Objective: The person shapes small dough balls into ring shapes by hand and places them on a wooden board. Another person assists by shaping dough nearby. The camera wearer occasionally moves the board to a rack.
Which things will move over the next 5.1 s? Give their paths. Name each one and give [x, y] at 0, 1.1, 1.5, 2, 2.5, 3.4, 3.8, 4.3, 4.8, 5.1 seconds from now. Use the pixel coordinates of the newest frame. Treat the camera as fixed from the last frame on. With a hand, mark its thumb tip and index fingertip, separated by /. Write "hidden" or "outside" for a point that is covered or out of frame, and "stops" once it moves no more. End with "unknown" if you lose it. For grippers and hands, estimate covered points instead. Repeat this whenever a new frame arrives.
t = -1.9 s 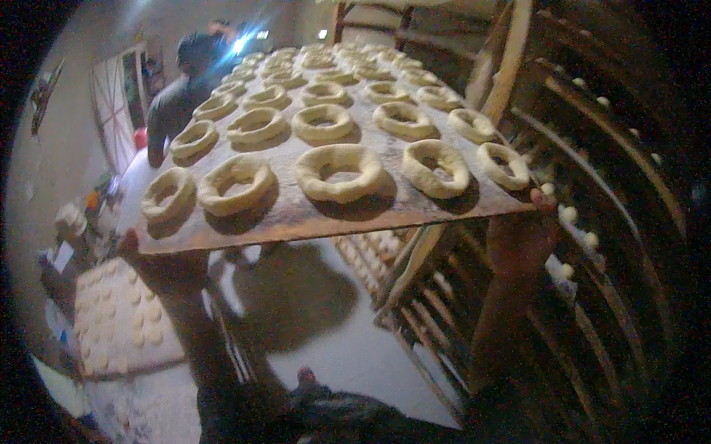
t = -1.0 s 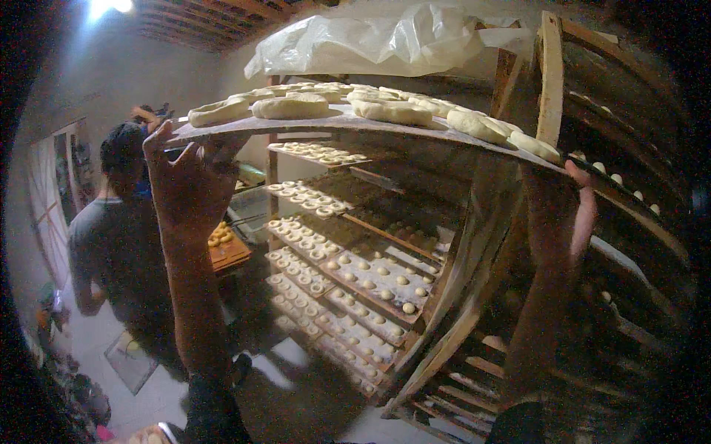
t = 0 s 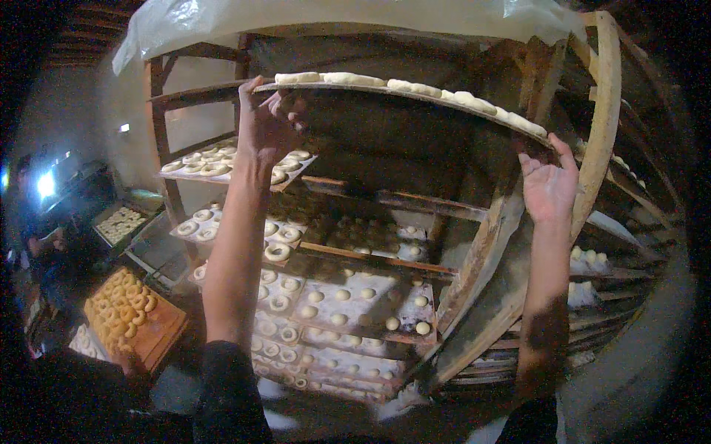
left hand: [257, 77]/[290, 85] [265, 70]/[274, 72] [269, 140]/[285, 156] [410, 432]/[403, 430] outside unknown
right hand: [556, 139]/[547, 133] [528, 112]/[512, 118] [473, 196]/[457, 199] [371, 349]/[365, 356] outside unknown

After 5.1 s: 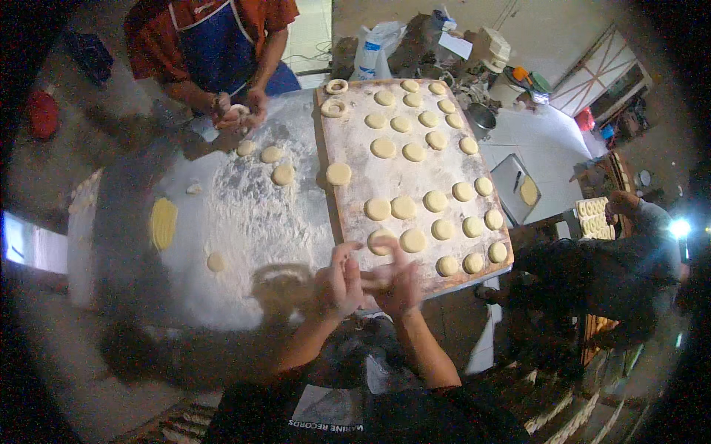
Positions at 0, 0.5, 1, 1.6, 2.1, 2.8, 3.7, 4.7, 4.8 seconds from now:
dough piece (disc/ring): [372, 282] [389, 282] [376, 283] stops
round dough disc: [381, 241] [381, 241] [381, 241] [245, 282] hidden hidden [235, 281] stops
dough piece (disc/ring): [413, 240] [413, 240] [413, 240] [251, 257] [219, 263] [258, 269] [379, 270] [364, 245] [364, 245]
left hand: [352, 258]/[354, 249] [381, 260]/[372, 246] [376, 254]/[361, 233] [245, 274]/[237, 264] [227, 267]/[222, 264] [248, 256]/[255, 247] [364, 242]/[367, 239] [359, 227]/[345, 203] [373, 212]/[358, 198]
right hand: [385, 274]/[366, 243] [389, 254]/[400, 229] [421, 245]/[432, 229] [258, 253]/[254, 241] [236, 252]/[228, 224] [257, 255]/[260, 239] [387, 245]/[381, 224] [392, 231]/[400, 208] [410, 220]/[417, 205]

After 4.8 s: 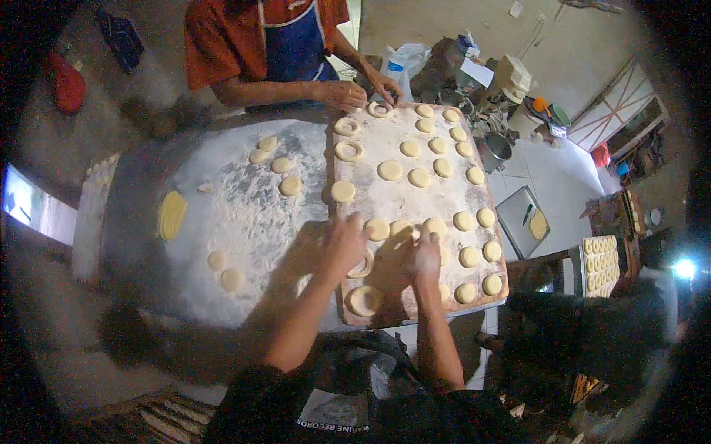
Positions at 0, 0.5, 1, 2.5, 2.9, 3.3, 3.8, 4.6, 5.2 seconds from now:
round dough disc: [377, 229] [249, 220] [225, 227] stops
dough piece (disc/ring): [401, 230] [279, 239] [230, 240] [364, 242] [356, 223] stops
dough piece (disc/ring): [434, 226] [434, 226] [434, 226] [434, 226] [434, 226] [434, 226] [396, 220] [240, 230] [246, 243]
left hand: [371, 232]/[360, 217] [262, 223]/[257, 211] [234, 247]/[232, 242] [348, 221]/[351, 219] [352, 198]/[346, 188] [351, 220]/[334, 193] [335, 192]/[325, 179] [242, 240]/[239, 232] [229, 237]/[235, 226]
right hand: [408, 243]/[417, 229] [300, 242]/[290, 230] [242, 250]/[240, 237] [366, 221]/[362, 207] [370, 203]/[390, 182] [374, 220]/[379, 196] [394, 221]/[399, 210] [243, 237]/[241, 217] [241, 231]/[247, 217]

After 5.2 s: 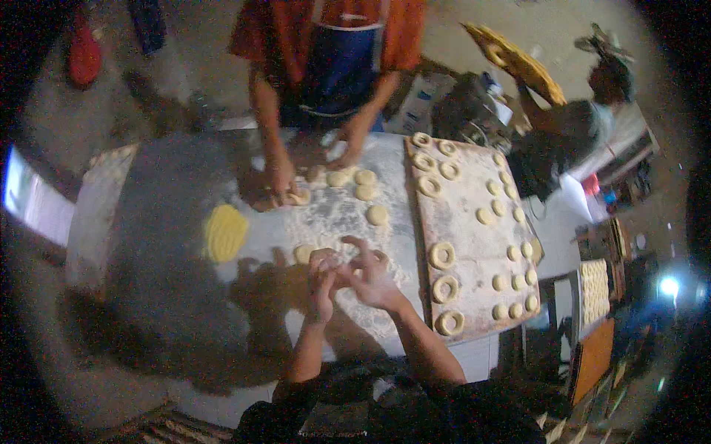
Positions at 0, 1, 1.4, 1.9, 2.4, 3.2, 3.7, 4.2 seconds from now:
dough piece (disc/ring): [343, 274] [484, 304] [479, 315] stops
round dough disc: [501, 282] [501, 282] [501, 282] [501, 282] [387, 287] [344, 301] stops
dough piece (disc/ring): [500, 312] hidden hidden [491, 311] [428, 280] [341, 262] [371, 283] [448, 303]
left hand: [329, 269]/[329, 255] [486, 286]/[481, 290] [488, 285]/[480, 268] [491, 290]/[482, 275] [395, 289]/[392, 277] [340, 270]/[332, 258] [347, 280]/[347, 266] [447, 282]/[440, 281]
right hand: [348, 263]/[344, 247] [505, 285]/[495, 273] [495, 292]/[503, 275] [495, 311]/[501, 301] [429, 284]/[428, 274] [341, 264]/[342, 241] [392, 254]/[373, 243] [467, 283]/[449, 276]

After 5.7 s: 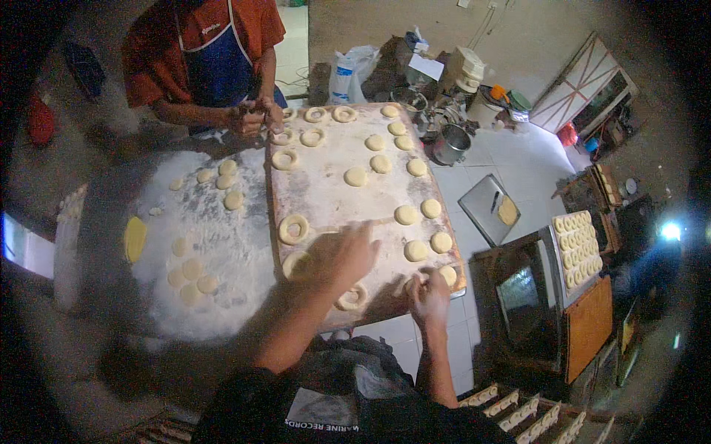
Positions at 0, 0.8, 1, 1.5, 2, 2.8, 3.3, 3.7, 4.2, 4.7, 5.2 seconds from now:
round dough disc: [416, 251] [225, 259] [213, 268] [222, 268] stops
dough piece (disc/ring): [416, 284] [212, 225] [201, 227] [183, 238] [202, 250] [326, 242] [346, 224] [333, 219] stops
round dough disc: [405, 214] [405, 214] [405, 214] [405, 214] [405, 214] [405, 214] [405, 214] [405, 214] [407, 211] [225, 238] hidden
dough piece (disc/ring): [447, 275] [447, 275] [447, 275] [447, 275] [447, 275] [447, 275] [447, 275] [447, 275] [447, 275] [254, 230] [196, 233]
left hand: [380, 249]/[370, 226] [229, 260]/[227, 253] [206, 257]/[204, 253] [185, 241]/[180, 237] [196, 243]/[204, 233] [315, 219]/[320, 222] [332, 196]/[337, 202] [326, 213]/[310, 190] [416, 220]/[410, 208] [232, 237]/[228, 227] [208, 239]/[207, 233]
right hand: [410, 279]/[421, 272] [219, 227]/[218, 217] [205, 228]/[201, 218] [190, 225]/[185, 207] [206, 230]/[208, 219] [328, 222]/[328, 208] [359, 199]/[349, 191] [339, 211]/[360, 186] [448, 275]/[457, 271] [270, 233]/[265, 218] [212, 239]/[216, 226]

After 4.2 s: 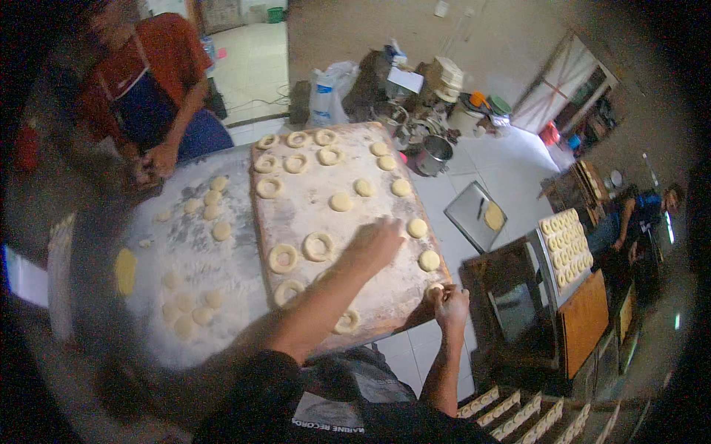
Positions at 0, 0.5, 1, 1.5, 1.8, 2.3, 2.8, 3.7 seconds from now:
round dough disc: [393, 233] [216, 269] hidden hidden hidden [186, 276] stops
dough piece (disc/ring): [437, 292] [243, 261] [187, 265] [170, 282] [210, 295] [312, 322] [390, 316] [378, 314]
left hand: [403, 240]/[396, 228] [223, 267]/[218, 256] [200, 270]/[198, 264] [187, 280]/[180, 262] [199, 283]/[211, 276] [316, 287]/[318, 285] [388, 282]/[389, 281] [275, 313]/[265, 295]
right hand: [438, 291]/[447, 285] [260, 263]/[254, 248] [203, 270]/[207, 258] [190, 275]/[189, 258] [209, 284]/[207, 265] [336, 292]/[324, 281] [399, 288]/[399, 265] [290, 297]/[291, 287]

